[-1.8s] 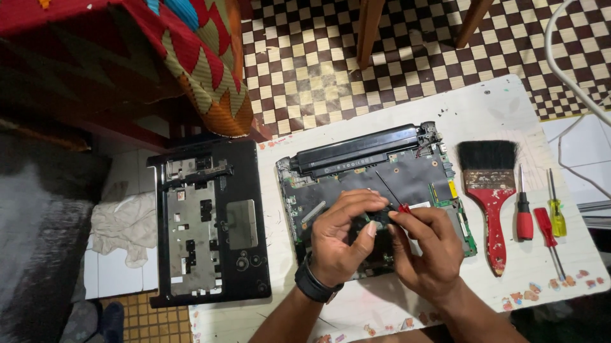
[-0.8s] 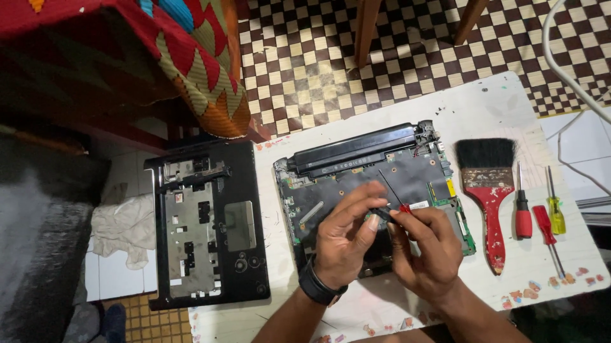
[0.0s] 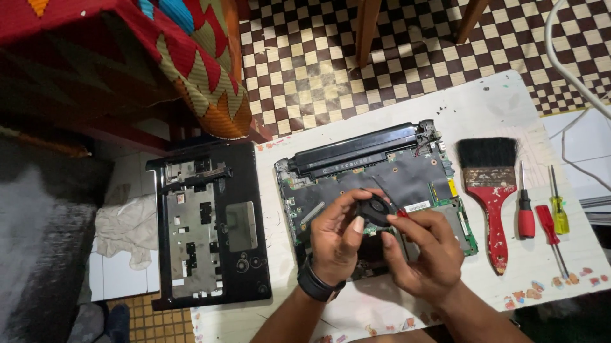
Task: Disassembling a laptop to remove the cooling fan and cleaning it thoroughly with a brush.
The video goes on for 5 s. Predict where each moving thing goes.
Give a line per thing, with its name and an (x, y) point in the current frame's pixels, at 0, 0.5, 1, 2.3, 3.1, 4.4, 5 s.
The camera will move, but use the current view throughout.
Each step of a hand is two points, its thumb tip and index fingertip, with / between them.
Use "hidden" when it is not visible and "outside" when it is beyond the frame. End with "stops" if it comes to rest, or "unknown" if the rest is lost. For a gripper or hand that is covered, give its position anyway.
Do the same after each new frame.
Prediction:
black laptop cooling fan: (373, 211) (363, 217) (378, 227) (380, 223) (380, 232) (378, 227) (380, 225)
black fan cover plate with round hole: (376, 209) (366, 216) (382, 226) (381, 222) (383, 231) (382, 226) (383, 224)
small red-handled screwdriver: (397, 210) (448, 248) (442, 245) (477, 251) (462, 249) (448, 234) (449, 232)
left hand: (362, 224)/(368, 197) (343, 225)/(360, 197) (364, 237)/(378, 210) (362, 230)/(374, 206) (361, 238)/(378, 215) (362, 227)/(380, 205) (366, 224)/(380, 201)
right hand: (387, 235)/(394, 217) (472, 254)/(473, 241) (425, 246)/(419, 241) (460, 243)/(447, 229) (501, 249)/(466, 238) (464, 230)/(470, 199) (476, 238)/(462, 187)

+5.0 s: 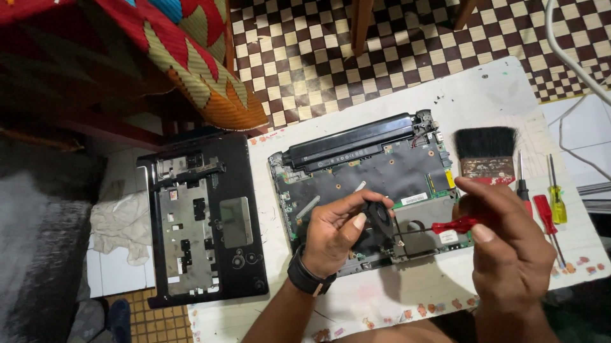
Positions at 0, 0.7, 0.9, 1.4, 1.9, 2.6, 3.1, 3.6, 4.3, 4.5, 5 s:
small red-handled screwdriver: (449, 227) (446, 228) (453, 230) (448, 225) (443, 223) (450, 223) (450, 226) (450, 224) (446, 220) (449, 220) (447, 215)
right hand: (476, 233)/(463, 181) (464, 215)/(470, 176) (481, 245)/(465, 194) (476, 216)/(454, 198) (459, 207)/(453, 181) (466, 234)/(458, 184) (484, 214)/(460, 197) (484, 204)/(468, 186) (462, 207)/(468, 183) (471, 224)/(468, 182) (473, 210)/(462, 178)

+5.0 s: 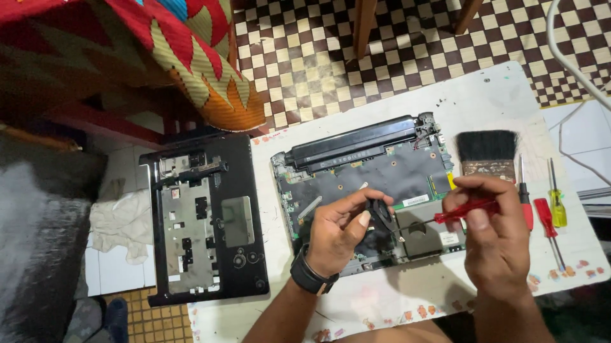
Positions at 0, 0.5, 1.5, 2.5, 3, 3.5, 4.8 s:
black laptop cooling fan: (380, 216) (377, 214) (376, 213) (375, 212) (376, 212) (373, 210) (365, 207)
black fan cover plate with round hole: (383, 215) (380, 214) (379, 212) (378, 211) (379, 211) (376, 209) (368, 206)
small red-handled screwdriver: (449, 215) (448, 220) (449, 223) (470, 224) (441, 240) (415, 255) hidden
left hand: (367, 218)/(381, 196) (364, 216)/(376, 194) (364, 215)/(376, 193) (364, 214)/(375, 190) (364, 213)/(378, 191) (362, 213)/(374, 191) (363, 227)/(369, 187)
right hand: (474, 211)/(463, 179) (482, 206)/(451, 178) (468, 215)/(470, 187) (489, 213)/(482, 222) (393, 239)/(390, 220) (395, 235)/(391, 216) (383, 237)/(384, 219)

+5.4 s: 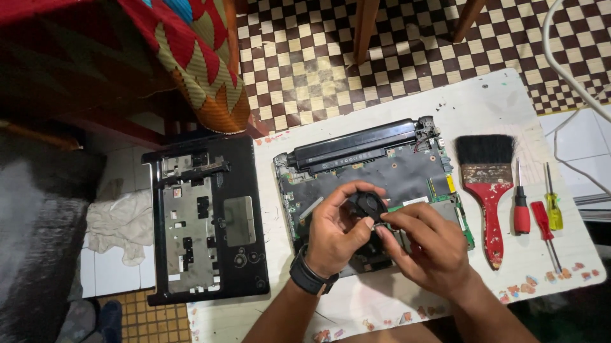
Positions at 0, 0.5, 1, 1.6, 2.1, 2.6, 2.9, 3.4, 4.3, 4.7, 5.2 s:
black laptop cooling fan: (367, 207) (368, 207) (362, 203) (358, 208) (353, 208) (346, 206) (345, 207) (344, 205) stops
black fan cover plate with round hole: (369, 206) (371, 205) (380, 195) (371, 207) (365, 209) (359, 211) (356, 212) stops
small red-handled screwdriver: hidden (426, 250) (435, 229) (394, 210) (384, 202) (425, 233) (486, 215) (479, 108) (493, 107) (482, 103) (475, 101)
left hand: (366, 225)/(370, 187) (368, 225)/(371, 188) (356, 218)/(364, 173) (357, 203)/(369, 181) (372, 204)/(371, 193) (360, 198)/(368, 191) (360, 199)/(363, 190) (357, 196)/(360, 187) (354, 194)/(358, 184) stops
right hand: (382, 235)/(386, 219) (388, 229)/(390, 219) (407, 214)/(412, 209) (376, 230)/(378, 223) (373, 240)/(373, 239) (386, 236)/(382, 231) (444, 210)/(439, 203) (462, 112)/(465, 110) (474, 114)/(476, 106) (466, 106)/(472, 108) (459, 105)/(462, 105)

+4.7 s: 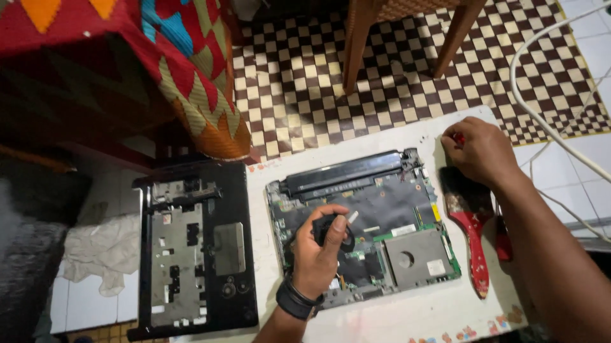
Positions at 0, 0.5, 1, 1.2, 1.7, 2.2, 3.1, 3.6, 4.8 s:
black laptop cooling fan: (331, 232) (330, 231) (329, 232) (327, 231) (330, 235) (328, 234) (342, 248) stops
black fan cover plate with round hole: (344, 237) (342, 237) (341, 237) (339, 236) (341, 236) (383, 229) (385, 253) (375, 287) (325, 249)
small red-handled screwdriver: (459, 139) (453, 137) (452, 137) (470, 132) (392, 258) (433, 256) (434, 268) (418, 284) (461, 219)
left hand: (341, 221)/(347, 213) (340, 220)/(345, 213) (340, 221)/(344, 213) (334, 219)/(343, 211) (325, 220)/(350, 217) (308, 215)/(340, 205) (359, 244)/(357, 222) (364, 291)/(388, 272) (311, 251)/(330, 224)
right hand: (446, 141)/(451, 143) (439, 140)/(442, 140) (437, 140)/(444, 141) (453, 132)/(457, 130) (361, 264)/(354, 234) (399, 245)/(388, 239) (405, 260)/(393, 262) (391, 283)/(384, 294) (451, 224)/(454, 200)

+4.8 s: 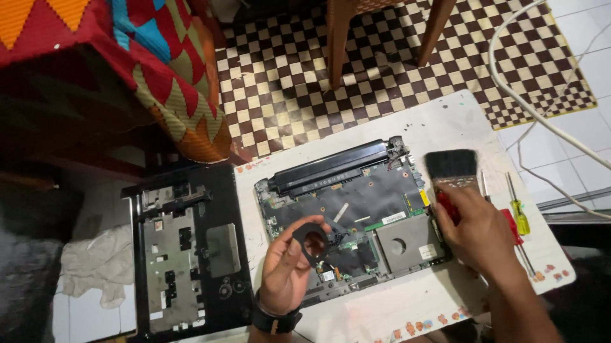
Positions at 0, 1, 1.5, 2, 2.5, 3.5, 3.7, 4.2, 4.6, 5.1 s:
black fan cover plate with round hole: (312, 242) (312, 244) (311, 241) (310, 234) (306, 241) (306, 236) (297, 232) (298, 228) (300, 227) (300, 235)
small red-handled screwdriver: (446, 203) (438, 220) stops
wide paintbrush with red handle: (458, 189) (461, 201) (466, 209) (355, 286) (364, 269) (356, 300) (360, 265) (368, 255) (369, 267) (382, 249)
left hand: (298, 245)/(317, 217) (296, 243)/(315, 218) (295, 239)/(315, 216) (301, 241)/(316, 214) (304, 244)/(314, 218) (292, 240)/(309, 215) (292, 241)/(308, 215) (290, 237)/(308, 212) (293, 238)/(303, 207) (290, 240)/(308, 211)
right hand: (437, 208)/(439, 184) (461, 227)/(477, 225) (477, 243)/(474, 234) (396, 317)/(370, 285) (404, 308)/(372, 268) (402, 323)/(372, 298) (412, 304)/(369, 268) (406, 283)/(377, 261) (415, 295)/(385, 272) (428, 277)/(394, 244)

